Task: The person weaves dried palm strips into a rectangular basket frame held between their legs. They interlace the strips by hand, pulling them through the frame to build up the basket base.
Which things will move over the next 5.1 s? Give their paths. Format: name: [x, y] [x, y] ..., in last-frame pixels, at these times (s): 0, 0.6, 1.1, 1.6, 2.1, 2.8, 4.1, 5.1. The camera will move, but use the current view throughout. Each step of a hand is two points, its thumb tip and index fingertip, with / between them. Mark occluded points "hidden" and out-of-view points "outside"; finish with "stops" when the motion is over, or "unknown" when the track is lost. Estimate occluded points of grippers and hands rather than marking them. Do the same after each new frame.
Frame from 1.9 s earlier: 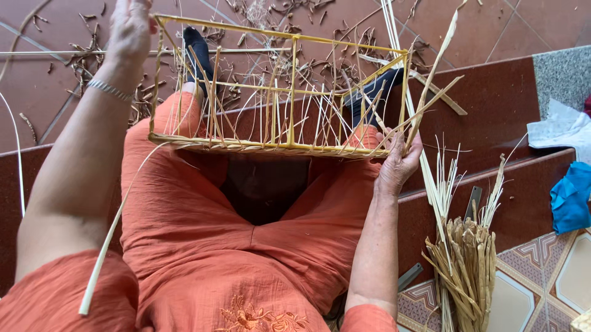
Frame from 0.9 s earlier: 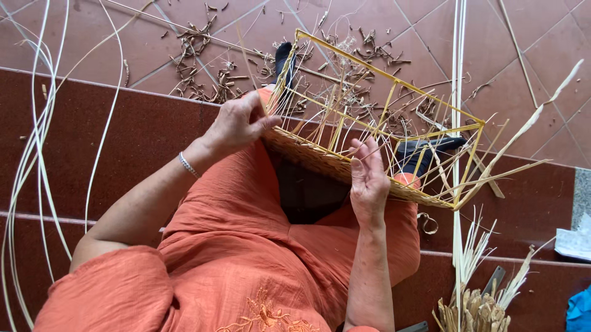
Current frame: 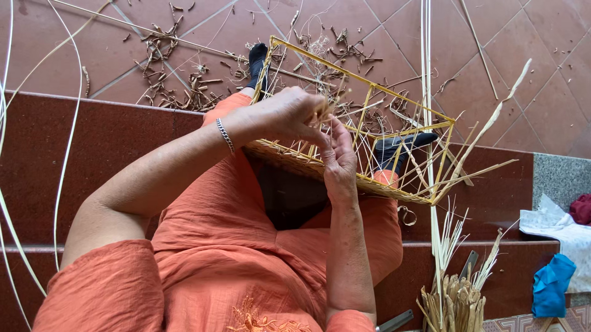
left hand: [325, 147]/[312, 121] [330, 151]/[328, 137] [301, 153]/[292, 148] [279, 170]/[278, 162] [291, 138]/[292, 133] [302, 157]/[308, 160] [307, 105]/[298, 109] [292, 144]/[290, 141]
right hand: [322, 140]/[328, 117] [300, 153]/[317, 131] [299, 158]/[302, 155] [291, 164]/[296, 165] [301, 160]/[304, 167] [305, 158]/[310, 156] [328, 167]/[330, 162] [267, 175]/[267, 153]

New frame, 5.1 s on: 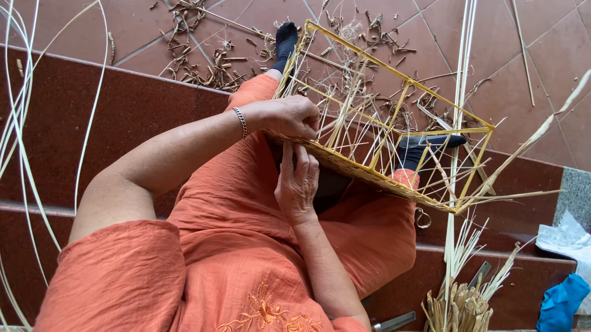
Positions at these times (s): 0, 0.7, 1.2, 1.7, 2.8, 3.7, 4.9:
yellow rectangular basket frame with woven palm base: [377, 124] [378, 120] [377, 123] [379, 122] [369, 119] [369, 117] [364, 117]
left hand: [314, 133]/[311, 130] [319, 90]/[318, 79] [312, 134]/[307, 133] [308, 110]/[309, 103] [289, 87]/[295, 86] [315, 148]/[328, 128] [332, 101]/[343, 89]
right hand: [285, 163]/[288, 141] [293, 152]/[287, 123] [298, 166]/[301, 142] [298, 165]/[303, 143] [370, 139]/[369, 140] [347, 153]/[351, 145] [333, 158]/[343, 137]

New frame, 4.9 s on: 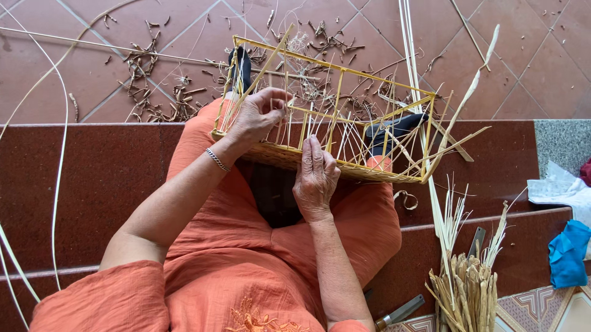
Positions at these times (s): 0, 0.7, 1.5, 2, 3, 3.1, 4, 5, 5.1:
yellow rectangular basket frame with woven palm base: [321, 115] [320, 122] [324, 136] [323, 144] [325, 150] [325, 148] [322, 137] [326, 145] [328, 146]
left hand: [288, 108]/[295, 94] [300, 104]/[298, 110] [285, 181]/[285, 166] [274, 202]/[281, 191] [272, 208]/[282, 194] [274, 205]/[283, 194] [276, 188]/[284, 164] [261, 199]/[259, 187] [261, 201]/[259, 191]
right hand: [303, 161]/[307, 139] [295, 174]/[302, 151] [279, 181]/[283, 173] [282, 202]/[282, 195] [278, 211]/[270, 208] [281, 206]/[272, 205] [313, 133]/[307, 123] [266, 188]/[269, 187] [270, 192]/[269, 189]

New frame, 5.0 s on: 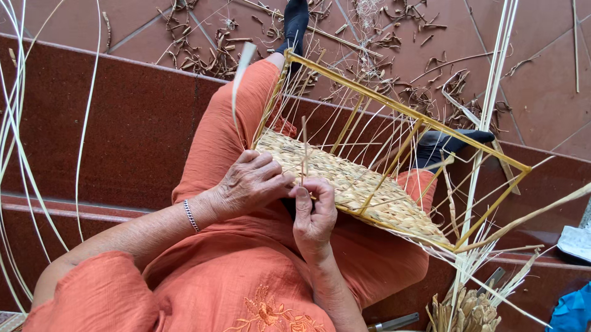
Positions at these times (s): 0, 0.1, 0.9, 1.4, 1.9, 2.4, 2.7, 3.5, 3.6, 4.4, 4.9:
yellow rectangular basket frame with woven palm base: [377, 157] [377, 157] [379, 155] [378, 153] [379, 150] [378, 152] [379, 151] [377, 155] [376, 155] [379, 152] [381, 145]
left hand: [289, 193]/[290, 181] [288, 194]/[289, 184] [285, 193]/[288, 184] [292, 192]/[290, 182] [304, 178]/[293, 174] [285, 192]/[290, 185] [276, 186]/[277, 169] [265, 191]/[282, 175] [265, 189]/[283, 175] [290, 178]/[292, 159] [291, 170]/[289, 166]
right hand: [299, 187]/[302, 186] [301, 190]/[300, 186] [288, 204]/[283, 202] [318, 181]/[313, 177] [330, 114]/[331, 105] [292, 194]/[309, 175] [283, 178]/[286, 174] [271, 205]/[271, 206] [271, 210]/[271, 211] [327, 106]/[320, 106] [287, 146]/[321, 117]

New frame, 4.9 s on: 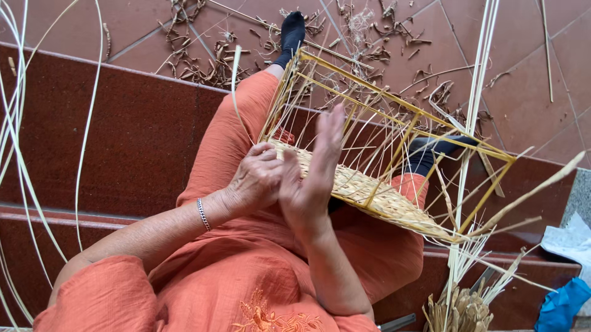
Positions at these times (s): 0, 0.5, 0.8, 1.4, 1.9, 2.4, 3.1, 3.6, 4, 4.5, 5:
yellow rectangular basket frame with woven palm base: [377, 149] [378, 148] [380, 143] [369, 142] [369, 143] [364, 145] [358, 157] [360, 154] [363, 145] [364, 135] [359, 135]
left hand: [291, 174]/[289, 171] [287, 157]/[298, 152] [286, 168]/[297, 158] [308, 184]/[325, 166] [314, 203]/[331, 195] [324, 199]/[334, 186] [320, 216]/[329, 206] [326, 210]/[334, 199] [336, 196]/[330, 193] [343, 181]/[338, 177] [341, 214]/[354, 208]
right hand: [291, 150]/[323, 122] [344, 196]/[350, 187] [343, 181]/[353, 169] [341, 181]/[346, 171] [354, 217]/[359, 207] [347, 188]/[350, 183] [329, 219]/[329, 218] [346, 207]/[346, 207] [354, 158]/[355, 155] [383, 212]/[395, 208] [383, 183]/[382, 179]

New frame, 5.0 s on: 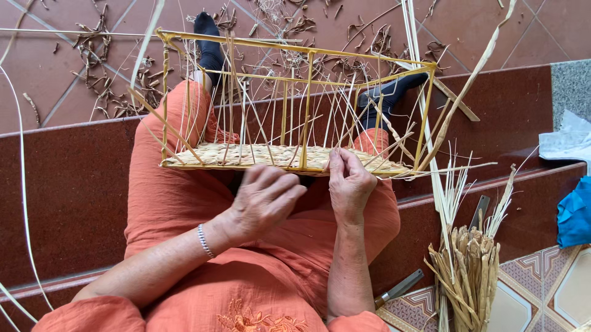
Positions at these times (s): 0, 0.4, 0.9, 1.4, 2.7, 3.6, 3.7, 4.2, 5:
yellow rectangular basket frame with woven palm base: [294, 113] [292, 112] [290, 124] [292, 126] [290, 123] [291, 121] [290, 122] [291, 129] [294, 135]
left hand: [295, 197]/[303, 187] [329, 170]/[323, 164] [317, 190]/[318, 185] [319, 196]/[321, 185] [325, 181]/[319, 177] [312, 191]/[316, 179] [311, 192]/[315, 180] [308, 202]/[314, 186] [308, 207]/[316, 192]
right hand: [334, 152]/[333, 148] [334, 156]/[336, 151] [343, 190]/[341, 191] [346, 197]/[344, 198] [333, 149]/[331, 157] [341, 195]/[363, 181] [336, 194]/[356, 182] [317, 197]/[325, 191] [317, 206]/[320, 209]

